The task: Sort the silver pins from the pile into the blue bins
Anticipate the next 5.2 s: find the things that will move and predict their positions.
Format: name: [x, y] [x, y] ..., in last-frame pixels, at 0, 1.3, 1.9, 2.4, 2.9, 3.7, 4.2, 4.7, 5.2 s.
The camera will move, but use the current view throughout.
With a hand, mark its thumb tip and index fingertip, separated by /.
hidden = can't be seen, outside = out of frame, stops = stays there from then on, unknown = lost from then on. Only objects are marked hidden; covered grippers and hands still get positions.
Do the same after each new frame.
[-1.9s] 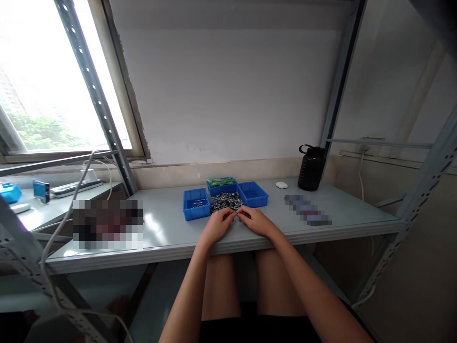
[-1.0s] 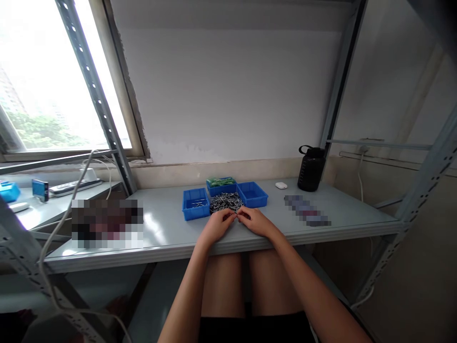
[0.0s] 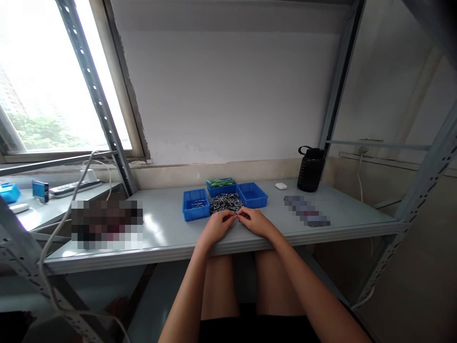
left hand: [237, 217]/[236, 221] [234, 215]/[235, 215] [233, 213]/[231, 208] [232, 214]/[230, 211] [232, 215]/[233, 215] [230, 224]/[235, 222] [237, 230]/[239, 224] [233, 219]/[239, 218] [236, 215]/[235, 215]
right hand: [235, 217]/[237, 218] [235, 216]/[237, 218] [234, 219]/[236, 221] [235, 219]/[235, 221] [239, 218]/[235, 222] [243, 227]/[233, 228] [247, 229]/[239, 227] [242, 221]/[238, 226] [237, 217]/[239, 218]

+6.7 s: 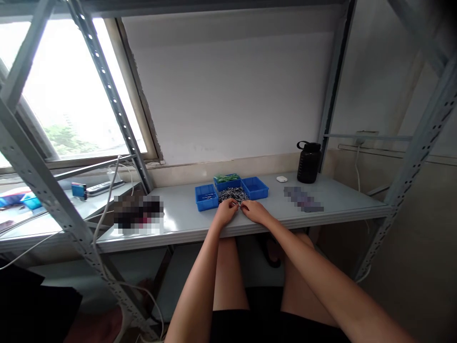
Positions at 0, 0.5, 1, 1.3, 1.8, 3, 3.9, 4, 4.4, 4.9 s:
left hand: [240, 204]/[239, 201] [241, 204]/[240, 201] [241, 205]/[240, 203] [241, 204]/[240, 207] [240, 203]/[241, 210] [240, 204]/[240, 211] [237, 207]/[243, 206] stops

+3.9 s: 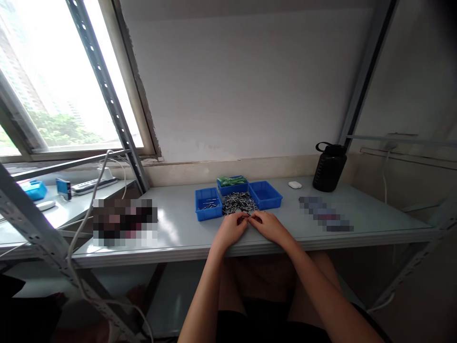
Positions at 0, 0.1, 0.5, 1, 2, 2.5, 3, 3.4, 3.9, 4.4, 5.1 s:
left hand: [246, 220]/[253, 219] [246, 220]/[253, 219] [247, 220]/[252, 219] [251, 219]/[251, 218] [250, 218]/[249, 219] [250, 218]/[248, 218] [250, 218]/[249, 219] [250, 215]/[248, 217] [252, 218]/[250, 221] [241, 210]/[241, 211] [247, 218]/[244, 216]
right hand: [248, 219]/[251, 224] [248, 219]/[251, 224] [248, 219]/[251, 223] [248, 221]/[250, 221] [248, 220]/[250, 222] [248, 220]/[251, 223] [249, 219]/[251, 224] [251, 218]/[251, 226] [252, 215]/[252, 221] [252, 213]/[251, 214] [247, 215]/[247, 211]

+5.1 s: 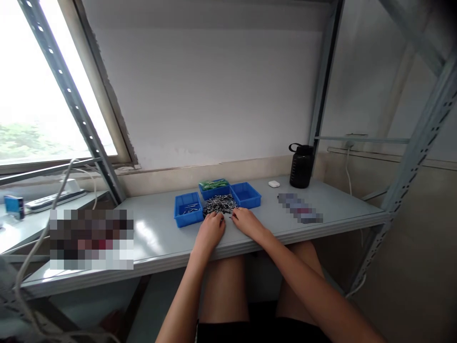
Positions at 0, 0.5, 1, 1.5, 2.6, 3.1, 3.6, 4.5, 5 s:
left hand: [228, 221]/[226, 220] [235, 227]/[234, 226] [234, 227]/[231, 228] [233, 227]/[230, 228] [229, 220]/[229, 222] [229, 220]/[228, 223] [232, 222]/[231, 226] stops
right hand: [229, 219]/[229, 215] [230, 223]/[231, 222] stops

